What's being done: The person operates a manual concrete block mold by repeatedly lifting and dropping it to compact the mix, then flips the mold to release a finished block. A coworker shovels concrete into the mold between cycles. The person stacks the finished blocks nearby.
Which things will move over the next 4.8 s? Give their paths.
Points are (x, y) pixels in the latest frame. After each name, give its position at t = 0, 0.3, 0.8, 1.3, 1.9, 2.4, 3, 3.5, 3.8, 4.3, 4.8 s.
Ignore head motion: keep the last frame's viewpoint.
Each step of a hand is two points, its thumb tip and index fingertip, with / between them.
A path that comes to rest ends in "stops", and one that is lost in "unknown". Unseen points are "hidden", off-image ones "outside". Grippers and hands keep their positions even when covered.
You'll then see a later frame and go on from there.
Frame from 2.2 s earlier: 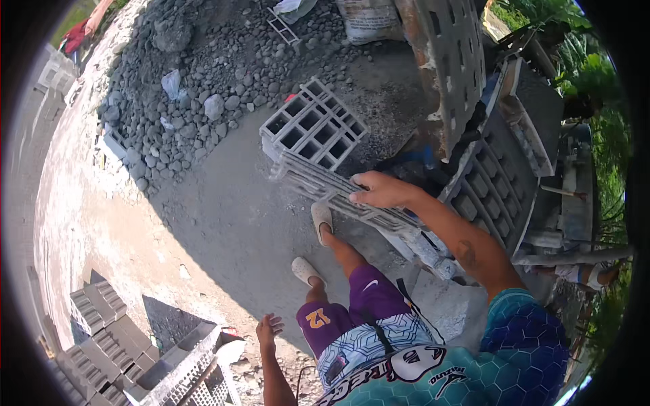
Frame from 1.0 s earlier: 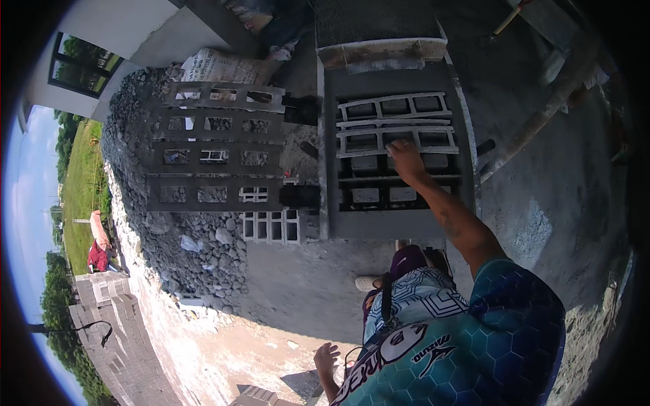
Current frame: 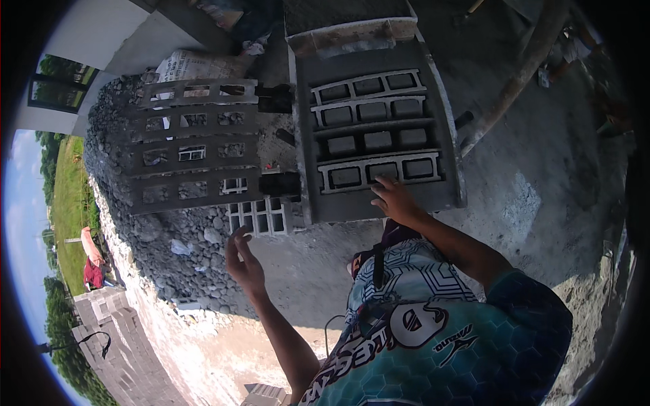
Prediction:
bunch of gray ladder-shaped mold plates: (378, 171) (364, 112) hidden hidden hidden hidden hidden hidden hidden hidden hidden
metal feed box of concrete mix: (349, 18) (349, 18) (349, 18) (338, 12) (365, 88) (367, 147) (374, 115) (374, 118) (377, 109) (379, 124) (377, 152)
left hand: (238, 238)/(241, 229) (208, 181)/(204, 178) (219, 184)/(210, 181) (211, 177)/(202, 180) (217, 170)/(204, 168) (342, 239)/(340, 230) (375, 202)/(367, 190) (364, 202)/(359, 206) (363, 201)/(359, 207) (365, 195)/(357, 200) (369, 234)/(366, 241)
right hand: (373, 201)/(373, 187) (371, 121)/(370, 114) (355, 65)/(362, 61) (338, 56)/(341, 50) (363, 169)/(365, 157) (524, 273)/(542, 263) unknown

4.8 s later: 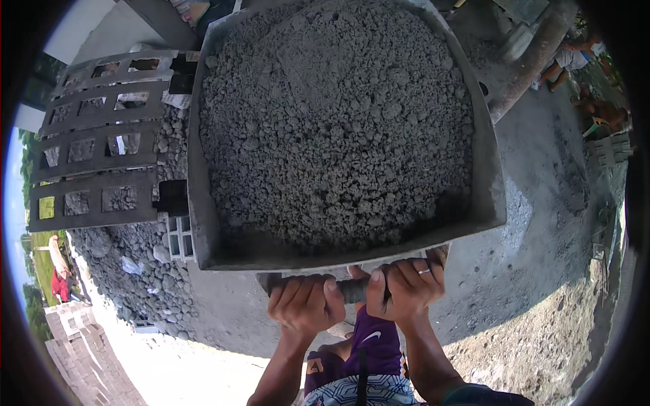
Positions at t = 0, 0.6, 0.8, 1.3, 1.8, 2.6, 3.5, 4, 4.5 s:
metal feed box of concrete mix: (340, 132) (326, 12) (338, 24) (339, 109) (330, 70) (337, 74) (332, 49) (329, 13) (357, 130)
left hand: (328, 280)/(322, 289) (310, 91)/(298, 108) (317, 115)/(302, 128) (323, 238)/(314, 246) (327, 173)/(323, 190) (318, 190)/(307, 200) (327, 144)/(323, 166) (315, 102)/(301, 121) (341, 270)/(327, 269)
right hand: (377, 272)/(389, 277) (349, 85)/(361, 93) (355, 112)/(369, 122) (366, 234)/(377, 238) (377, 165)/(388, 178) (359, 189)/(371, 190) (373, 145)/(386, 156) (345, 99)/(360, 108) (374, 262)/(384, 255)

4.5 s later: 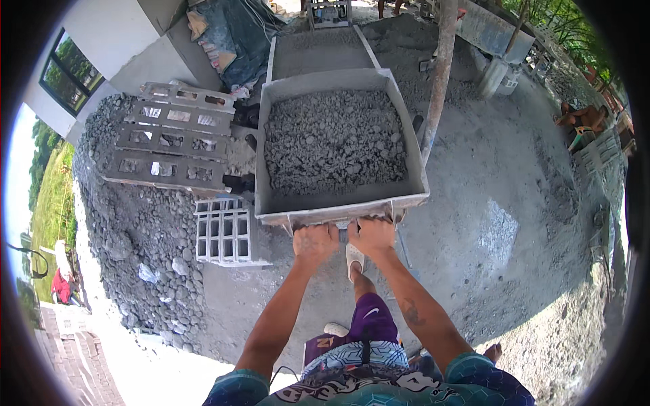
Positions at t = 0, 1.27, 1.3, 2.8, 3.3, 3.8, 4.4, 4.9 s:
metal feed box of concrete mix: (338, 147) (322, 86) (323, 88) (325, 131) (333, 134) (329, 134) (339, 134) (333, 134)
left hand: (332, 227)/(323, 233) (316, 138)/(308, 148) (316, 144)/(308, 154) (329, 202)/(321, 211) (331, 198)/(323, 197) (329, 200)/(319, 199) (338, 197)/(329, 196) (331, 202)/(321, 202)
right hand: (352, 223)/(360, 222) (335, 135)/(344, 142) (335, 142)/(344, 148) (411, 247)/(411, 242) (456, 375)/(453, 377) (455, 349)/(452, 348) (435, 400)/(436, 399) (461, 331)/(457, 332)

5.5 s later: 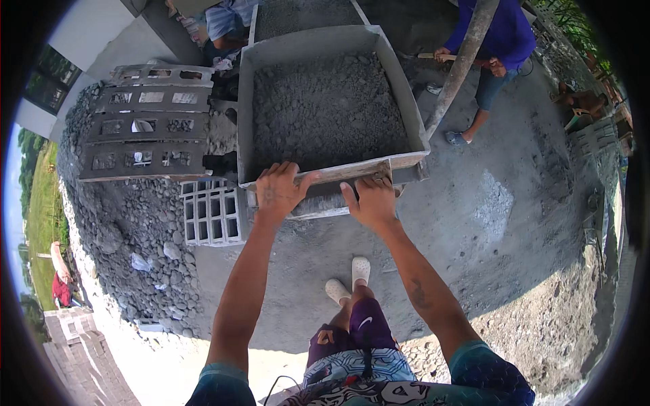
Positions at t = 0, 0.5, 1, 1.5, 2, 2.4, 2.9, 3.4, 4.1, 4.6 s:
metal feed box of concrete mix: (327, 110) (324, 47) (327, 55) (333, 102) (322, 48) (316, 11) (333, 82) (334, 107) (325, 36) (329, 105)
left hand: (318, 177)/(293, 178) (317, 75)/(292, 82) (315, 98)/(288, 105) (324, 166)/(297, 171) (319, 87)/(292, 94) (308, 33)/(287, 43) (322, 145)/(292, 152) (329, 180)/(299, 185) (315, 77)/(292, 84) (323, 175)/(296, 180)
right hand: (347, 187)/(360, 192) (343, 84)/(351, 92) (343, 114)/(354, 122) (355, 177)/(363, 182) (346, 101)/(355, 108) (329, 46)/(338, 54) (351, 160)/(359, 165) (359, 192)/(368, 199) (339, 90)/(349, 98) (353, 190)/(362, 193)

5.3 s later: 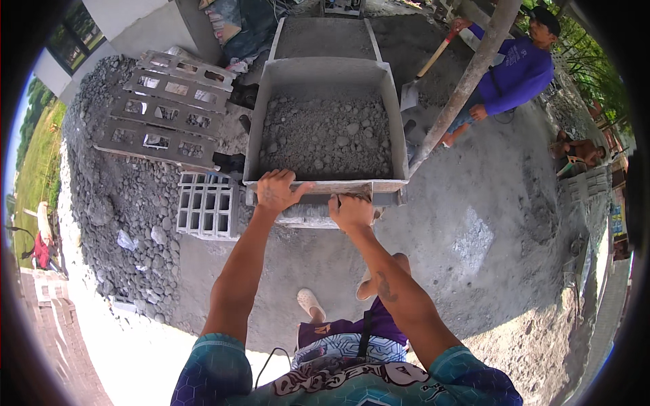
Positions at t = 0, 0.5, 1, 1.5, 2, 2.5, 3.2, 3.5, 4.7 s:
metal feed box of concrete mix: (325, 127) (337, 124) (326, 127) (326, 128) (324, 130) (322, 129) (324, 138) (322, 86) (326, 138)
left hand: (313, 185)/(288, 185) (328, 176)/(306, 170) (311, 175)/(289, 170) (310, 174)/(289, 170) (306, 171)/(283, 166) (309, 175)/(289, 170) (311, 196)/(288, 198) (312, 119)/(289, 122) (308, 198)/(286, 199)
right hand: (333, 198)/(340, 205) (425, 321)/(422, 327) (395, 389)/(393, 392) (432, 341)/(429, 340) (393, 380)/(390, 382) (406, 340)/(407, 340) (335, 213)/(343, 219) (333, 136)/(338, 142) (335, 211)/(340, 216)

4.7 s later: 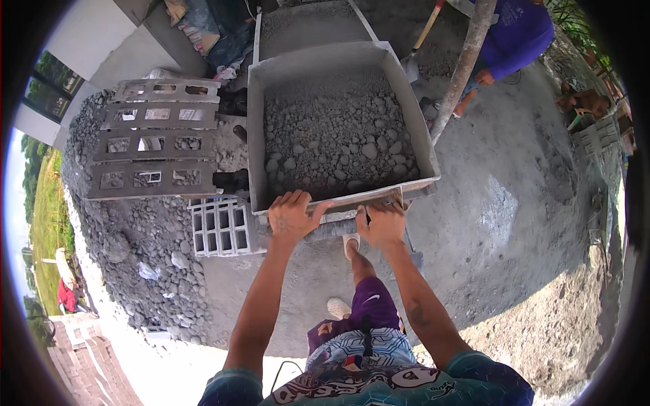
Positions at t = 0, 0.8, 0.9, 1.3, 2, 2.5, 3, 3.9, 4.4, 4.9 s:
metal feed box of concrete mix: (337, 130) (323, 60) (325, 73) (338, 130) (339, 118) (332, 124) stops
left hand: (330, 202)/(305, 207) (316, 108)/(294, 112) (320, 124)/(296, 127) (332, 199)/(307, 203) (335, 181)/(309, 184) (334, 178)/(310, 174) (337, 176)/(311, 171) (336, 174)/(309, 166) (332, 178)/(305, 171) (335, 183)/(310, 179)
right hand: (362, 210)/(369, 215) (342, 120)/(352, 128) (347, 135)/(357, 142) (363, 208)/(371, 210) (374, 203)/(370, 197) (458, 367)/(456, 368) (437, 392)/(435, 394) (435, 391)/(435, 391) (483, 312)/(480, 311) (379, 249)/(376, 239)

